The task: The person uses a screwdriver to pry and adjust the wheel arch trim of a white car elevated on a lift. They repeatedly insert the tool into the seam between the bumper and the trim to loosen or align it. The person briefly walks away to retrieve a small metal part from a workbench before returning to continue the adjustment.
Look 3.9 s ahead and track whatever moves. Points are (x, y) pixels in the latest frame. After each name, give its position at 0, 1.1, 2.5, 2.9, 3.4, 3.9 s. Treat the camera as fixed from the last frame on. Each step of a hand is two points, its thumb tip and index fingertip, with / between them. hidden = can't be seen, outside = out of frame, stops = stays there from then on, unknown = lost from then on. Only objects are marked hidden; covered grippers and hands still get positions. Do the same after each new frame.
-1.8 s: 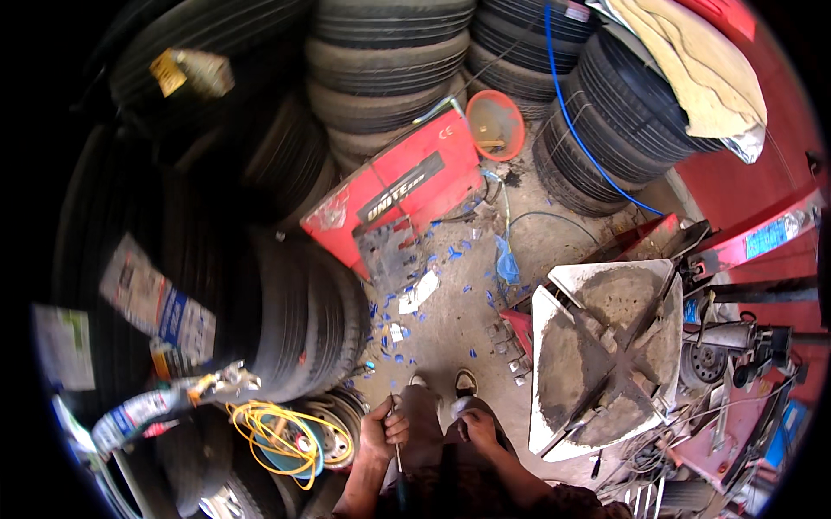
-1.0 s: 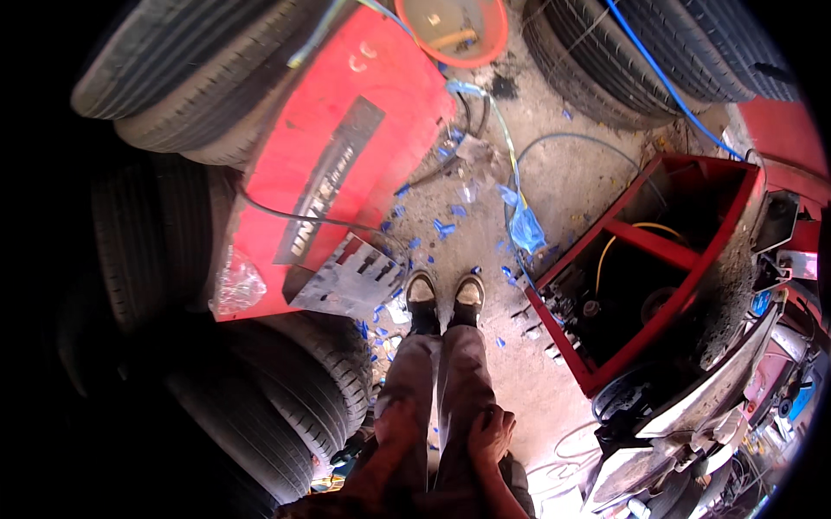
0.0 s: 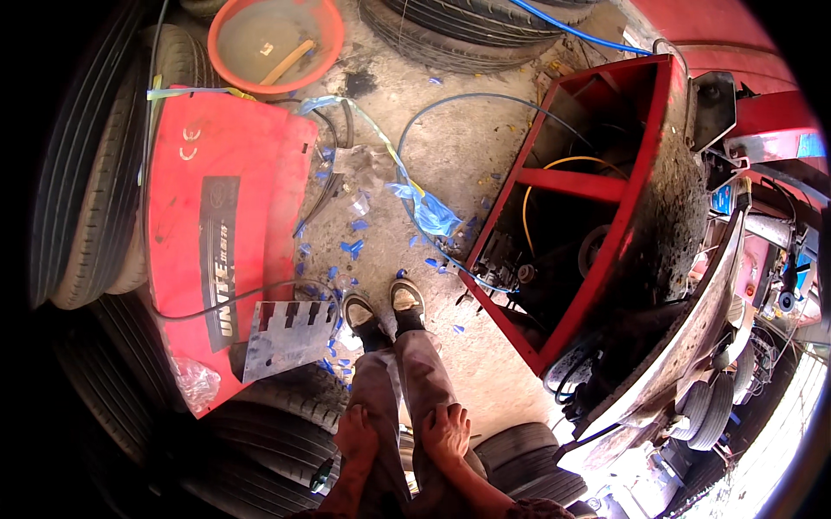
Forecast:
right hand: (431, 414)/(439, 412) (434, 410)/(442, 408) (428, 410)/(437, 406) (420, 428)/(427, 420) (423, 457)/(424, 453) (534, 496)/(516, 497)

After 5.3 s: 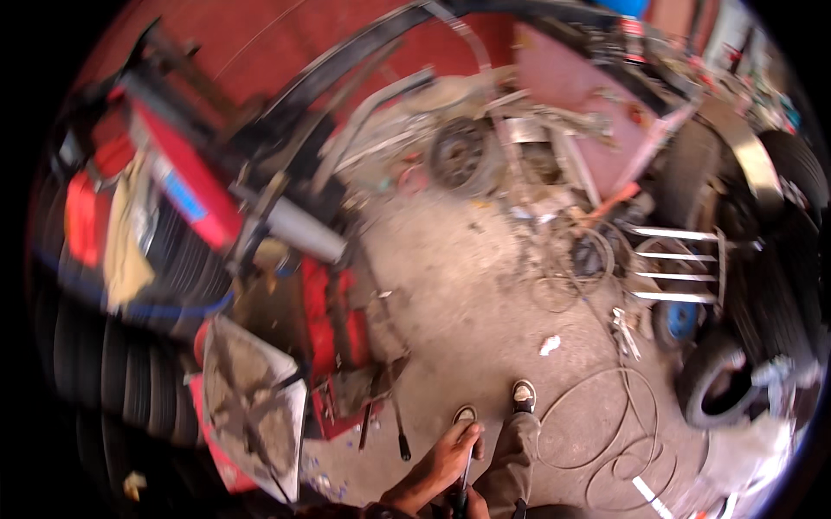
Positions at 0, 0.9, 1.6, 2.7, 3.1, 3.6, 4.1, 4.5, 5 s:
long screwdriver with green and black handle: (465, 480) (457, 492) (462, 483) (478, 471) (469, 474) (470, 459) (470, 438) (373, 391) (360, 518)
small metal part: hidden hidden hidden hidden hidden hidden hidden (350, 458) outside
left hand: (474, 428)/(481, 434) (406, 467)/(413, 465) (411, 467)/(418, 463) (347, 418)/(347, 418) (341, 418)/(339, 423) (332, 413)/(331, 423) (343, 433)/(349, 437) (345, 460)/(350, 455) outside
right hand: (457, 488)/(458, 480) (470, 491)/(476, 502) (471, 485)/(478, 491) (488, 477)/(489, 481) (480, 479)/(483, 487) (477, 464)/(480, 473) (479, 454)/(484, 451) (371, 452)/(371, 439) outside

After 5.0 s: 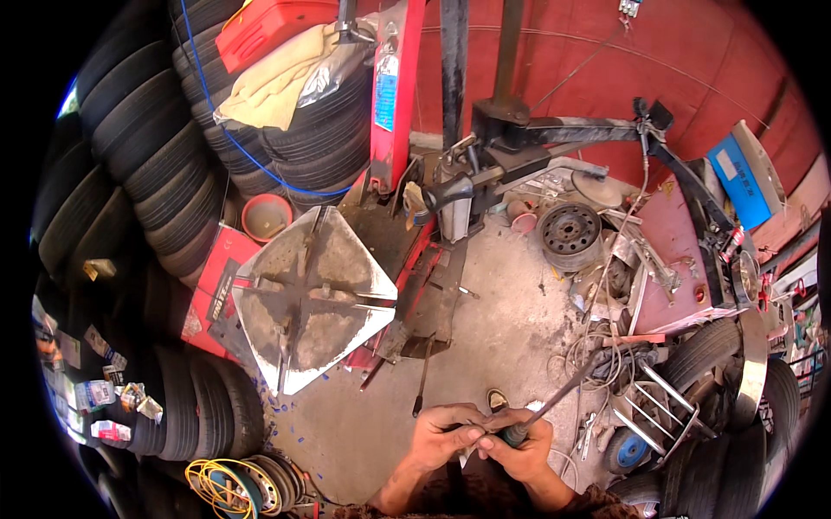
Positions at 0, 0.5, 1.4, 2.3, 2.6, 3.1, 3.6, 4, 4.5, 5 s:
long screwdriver with green and black handle: (554, 397) (575, 412) (529, 389) (490, 398) (491, 397) (419, 398) (369, 511) outside outside outside
small metal part: (479, 435) (483, 449) (463, 427) (459, 424) (458, 429) (417, 443) outside outside outside outside
left hand: (477, 430)/(485, 425) (464, 453)/(485, 446) (447, 430)/(466, 421) (447, 418)/(471, 429) (445, 426)/(466, 435) (406, 448)/(419, 441) outside outside outside outside
right hand: (480, 437)/(483, 424) (490, 459)/(497, 451) (471, 442)/(475, 417) (461, 437)/(468, 414) (458, 439)/(463, 414) (425, 441)/(424, 432) outside outside outside outside

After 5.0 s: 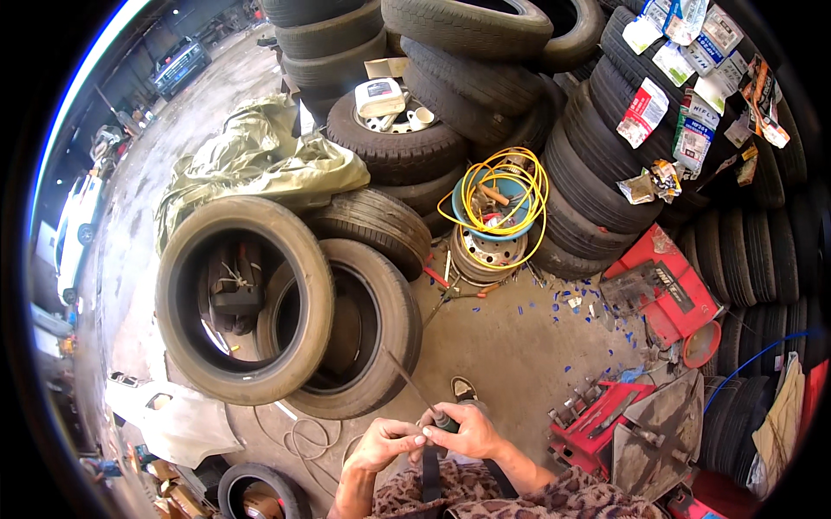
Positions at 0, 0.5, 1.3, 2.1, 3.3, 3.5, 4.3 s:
long screwdriver with green and black handle: (421, 394) (374, 377) outside (144, 432) (92, 372) (91, 367) (80, 350)
small metal part: (423, 435) (351, 430) outside (136, 435) hidden hidden hidden
left hand: (416, 442)/(419, 446) (354, 437)/(360, 432) outside (134, 437)/(137, 434) (89, 383)/(90, 380) (89, 379)/(90, 376) (77, 358)/(77, 356)
right hand: (426, 433)/(423, 424) (381, 410)/(376, 407) outside (150, 433)/(145, 427) (93, 365)/(95, 367) (90, 361)/(93, 364) (81, 346)/(83, 349)

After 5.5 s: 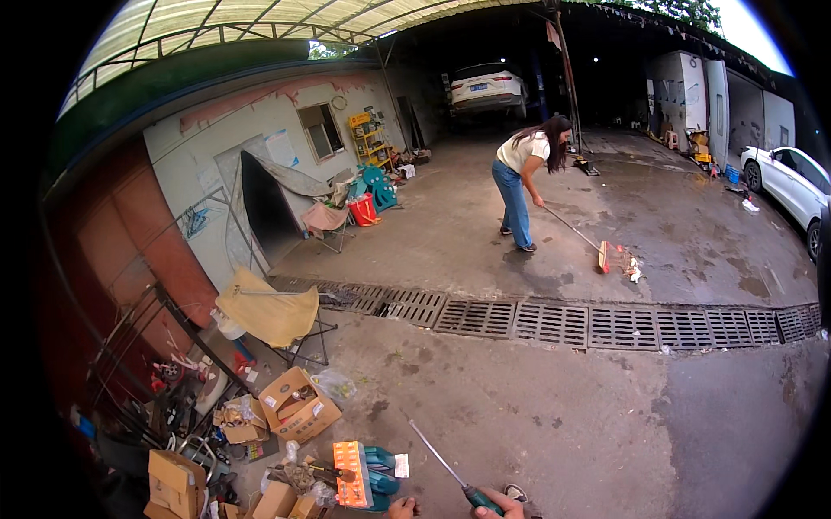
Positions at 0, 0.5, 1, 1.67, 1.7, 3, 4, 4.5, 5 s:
long screwdriver with green and black handle: (454, 475) (412, 283) (417, 203) (427, 157) (427, 155) (444, 127) (460, 115) (466, 112) (469, 111)
left hand: (411, 499)/(412, 500) (398, 437)/(401, 441) (371, 263)/(373, 265) (395, 240)/(394, 242) (393, 236)/(392, 237) (426, 156)/(426, 157) (448, 139)/(447, 139) (455, 138)/(454, 138) (455, 137)/(454, 138)
right hand: (476, 509)/(474, 487) (429, 292)/(420, 298) (423, 207)/(416, 214) (431, 161)/(427, 163) (431, 158)/(427, 160) (445, 127)/(443, 128) (460, 116)/(459, 117) (467, 113)/(465, 113) (469, 111)/(468, 112)

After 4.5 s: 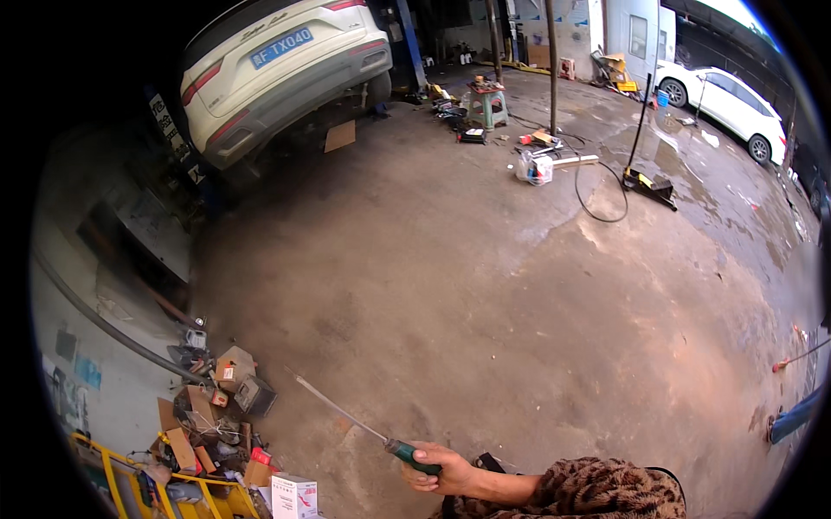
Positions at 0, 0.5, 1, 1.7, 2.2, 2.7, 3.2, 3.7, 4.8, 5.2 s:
long screwdriver with green and black handle: (371, 432) (252, 296) (212, 236) (173, 226) (166, 221) (165, 218) (166, 207) (167, 201) (172, 184) (180, 171)
small metal part: hidden hidden hidden hidden (186, 295) (173, 270) (165, 252) hidden (174, 228) (185, 200)
left hand: (392, 511)/(395, 517) (298, 437)/(302, 443) (250, 317)/(251, 321) (208, 340)/(209, 342) (185, 295)/(187, 297) (184, 300)/(185, 301) (164, 251)/(165, 254) (167, 264)/(168, 265) (173, 228)/(174, 228) (185, 200)/(186, 199)
right hand: (418, 452)/(397, 456) (265, 304)/(258, 312) (217, 237)/(213, 245) (176, 226)/(173, 232) (168, 220)/(166, 225) (166, 218)/(165, 223) (165, 209)/(164, 211) (167, 202)/(166, 204) (170, 185)/(171, 186) (177, 174)/(178, 175)

